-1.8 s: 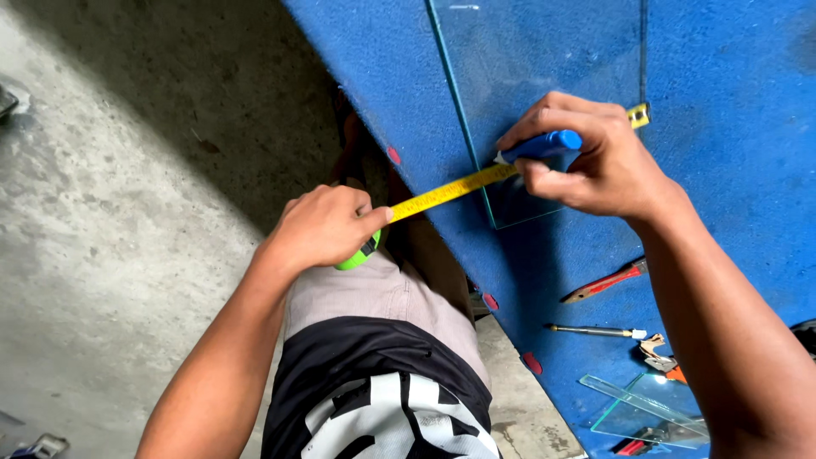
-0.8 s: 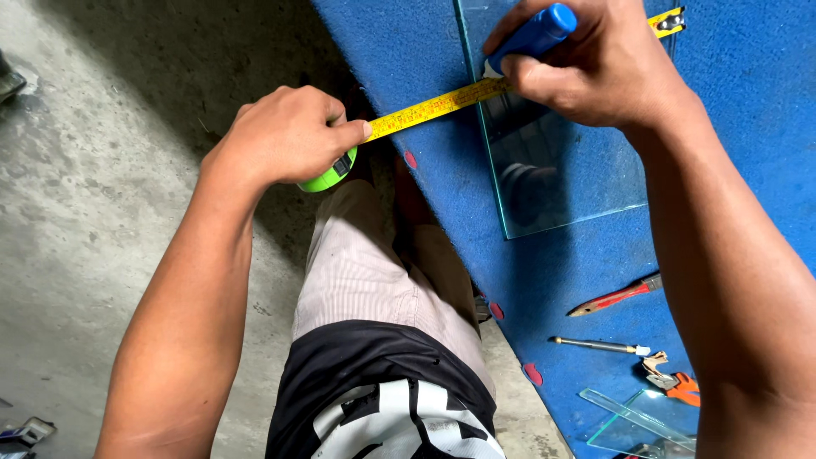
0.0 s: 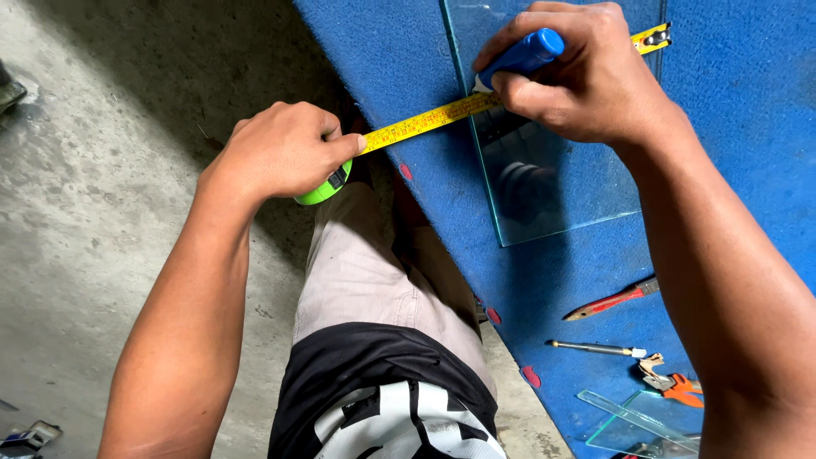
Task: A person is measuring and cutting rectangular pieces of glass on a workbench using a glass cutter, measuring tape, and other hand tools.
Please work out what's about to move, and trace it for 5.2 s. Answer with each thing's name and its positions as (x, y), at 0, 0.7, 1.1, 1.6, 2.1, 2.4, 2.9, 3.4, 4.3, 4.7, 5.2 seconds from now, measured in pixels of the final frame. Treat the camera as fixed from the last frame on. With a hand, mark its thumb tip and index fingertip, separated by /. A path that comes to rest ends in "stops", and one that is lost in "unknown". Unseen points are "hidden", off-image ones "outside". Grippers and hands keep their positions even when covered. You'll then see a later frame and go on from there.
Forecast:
green tape measure: (321, 181) (564, 184) (615, 277) (626, 284) (634, 272) (634, 241) (664, 243) (664, 243) (664, 243) (664, 243) (559, 252)
blue marker pen with white tip: (520, 60) (662, 183) (639, 239) (651, 280) (666, 281) (669, 253) (656, 187) (645, 183) (647, 182) (692, 263) (559, 265)
left hand: (357, 141)/(326, 172) (550, 132)/(558, 125) outside outside (673, 18)/outside (665, 25)/outside (675, 28)/outside (678, 30)/outside (680, 28)/outside (679, 27)/outside (566, 56)/(566, 13)
right hand: (512, 79)/(481, 70) (559, 211)/(639, 147) (599, 265)/(598, 245) (603, 258)/(612, 268) (632, 248)/(640, 258) (634, 210)/(654, 226) (671, 182)/(654, 164) (660, 157)/(651, 153) (663, 155)/(653, 151) (690, 252)/(715, 254) (555, 236)/(566, 246)

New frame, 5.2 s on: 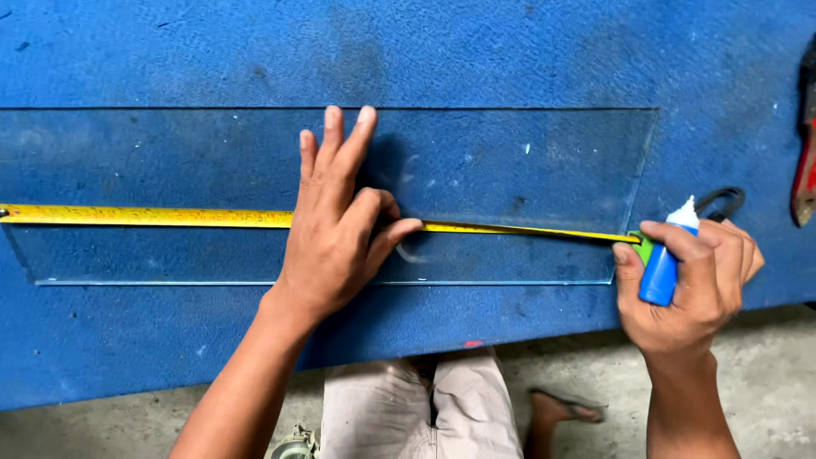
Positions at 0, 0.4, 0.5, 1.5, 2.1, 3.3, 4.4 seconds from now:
green tape measure: (648, 250) (672, 259) (672, 259) (672, 259) (672, 259) outside hidden
blue marker pen with white tip: (668, 255) (708, 289) (624, 291) (567, 277) (636, 296) outside outside
wooden L-shaped square: outside outside outside outside outside outside (413, 19)
left hand: (421, 219)/(386, 214) (424, 220)/(390, 217) (425, 220)/(389, 216) (425, 217)/(389, 218) (424, 221)/(388, 219) (396, 171)/(379, 76) (263, 316)/(280, 184)
right hand: (621, 246)/(650, 228) (778, 389)/(694, 241) (702, 337)/(589, 267) (540, 257)/(549, 249) (604, 281)/(613, 257) outside (614, 170)/(643, 93)

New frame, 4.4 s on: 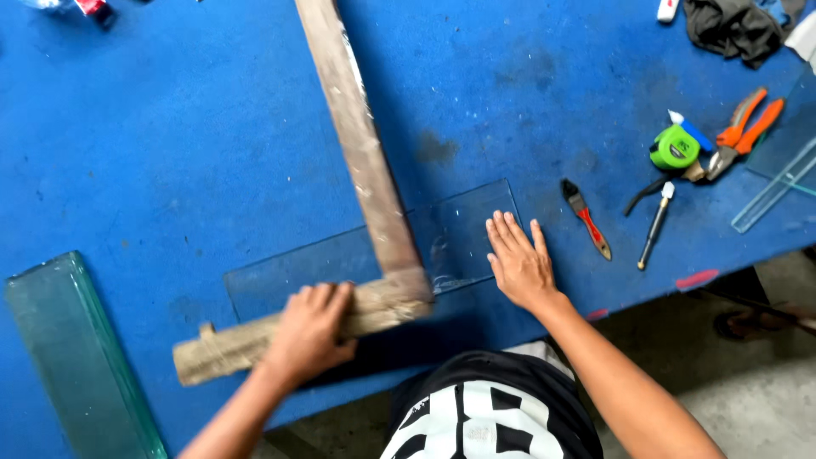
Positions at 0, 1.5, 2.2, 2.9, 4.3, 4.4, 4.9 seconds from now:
wooden L-shaped square: (386, 223) (447, 241) stops
red-handled paintbrush: (587, 219) (587, 219) (587, 219) (479, 217) (613, 166) stops
pen-shaped glass cutter: (657, 226) (657, 226) (657, 226) (657, 226) (518, 293) (511, 297) (482, 263)
left hand: (345, 346)/(348, 286) (337, 364)/(331, 321) (333, 367)/(329, 323) (335, 364)/(333, 321) (395, 288)/(381, 257) stops
right hand: (491, 255)/(489, 222) (488, 307)/(490, 292) (493, 301)/(492, 289) (490, 232)/(485, 221) (521, 275)/(503, 262) (502, 281)/(496, 269) (471, 247)/(470, 235)

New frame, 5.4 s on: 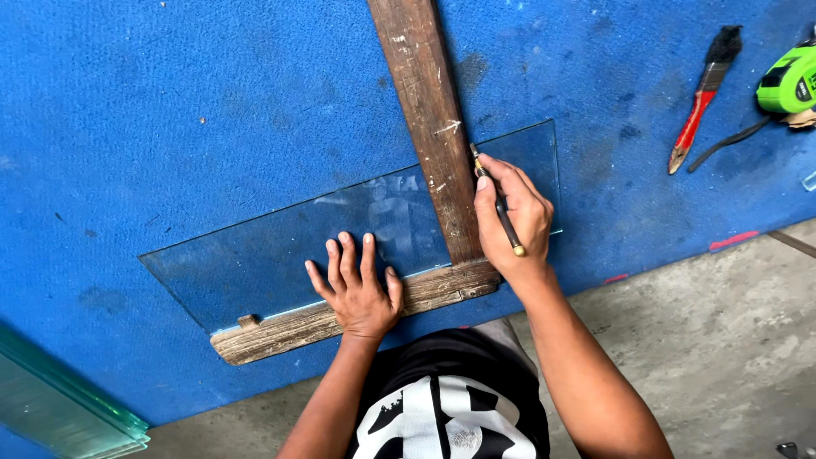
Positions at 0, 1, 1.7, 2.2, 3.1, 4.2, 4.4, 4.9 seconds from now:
long rectangular clear glass pane: (363, 236) (363, 236) (363, 236) (365, 242) (379, 289) (432, 235) (440, 240) (448, 236)
wooden L-shaped square: (449, 191) (449, 191) (448, 198) (283, 174) (113, 70) stops
pen-shaped glass cutter: (497, 200) (519, 295) (644, 230) (651, 232) stops
left hand: (388, 268)/(370, 235) (388, 271)/(370, 235) (386, 330)/(389, 294) (181, 310)/(175, 254) (387, 297)/(348, 256) (455, 250)/(480, 196) (454, 252)/(479, 199) (460, 251)/(491, 201)
right hand: (488, 179)/(480, 159) (508, 276)/(500, 263) (656, 241)/(671, 216) (563, 268)/(564, 243) (506, 333)/(527, 310) (543, 331)/(509, 324) (536, 335)/(504, 330) (711, 292)/(671, 305)

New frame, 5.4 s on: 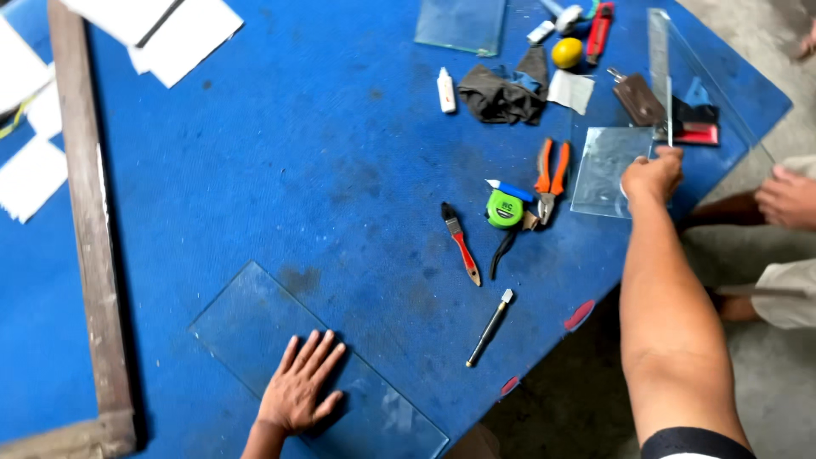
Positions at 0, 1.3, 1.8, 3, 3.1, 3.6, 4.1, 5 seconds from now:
long rectangular clear glass pane: (319, 382) (289, 378) (313, 365) (288, 317) stops
small clear glass offcut: (612, 172) (592, 165) (592, 165) (592, 165) (592, 165) (592, 165) hidden hidden
wooden L-shaped square: (102, 319) (102, 319) (102, 319) (201, 392) (232, 390) (347, 374) (353, 362) (340, 355)
pen-shaped glass cutter: (490, 328) (496, 308) (500, 306) (493, 290) stops
left hand: (343, 394)/(342, 345) (305, 396)/(287, 366) (340, 388)/(300, 383) outside/(210, 444) outside/(246, 440) outside outside (293, 275)/(248, 255)
right hand: (647, 161)/(657, 150) (521, 307)/(508, 302) (522, 306)/(511, 298) (315, 447)/(307, 423) (311, 418)/(309, 400) (400, 434)/(416, 415) (413, 423)/(419, 409) (412, 427)/(419, 413)

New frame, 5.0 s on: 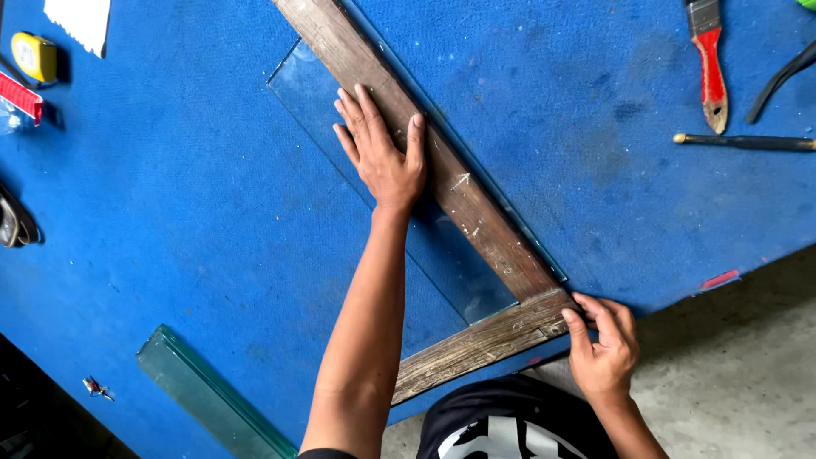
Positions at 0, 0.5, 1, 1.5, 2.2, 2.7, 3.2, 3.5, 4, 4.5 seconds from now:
red-handled paintbrush: (709, 54) (709, 54) (709, 54) (709, 54) (709, 54) outside outside (532, 239) (723, 54) hidden
pen-shaped glass cutter: (752, 142) (752, 142) (752, 142) (752, 142) (752, 142) (752, 142) (752, 142) (752, 142) (752, 142) (745, 280)
left hand: (418, 117)/(356, 88) (412, 116)/(359, 88) (413, 115)/(359, 86) (415, 115)/(362, 87) (419, 110)/(364, 83) (413, 113)/(360, 83) (415, 113)/(362, 86) (419, 108)/(367, 82) (417, 109)/(368, 83) (413, 114)/(374, 99)
right hand: (569, 312)/(579, 297) (569, 313)/(578, 296) (571, 312)/(578, 296) (572, 311)/(579, 297) (701, 124)/(747, 93) (414, 4)/outside (374, 9)/(376, 6) (568, 264)/(547, 233) (718, 106)/(800, 17) (695, 247)/(725, 257)

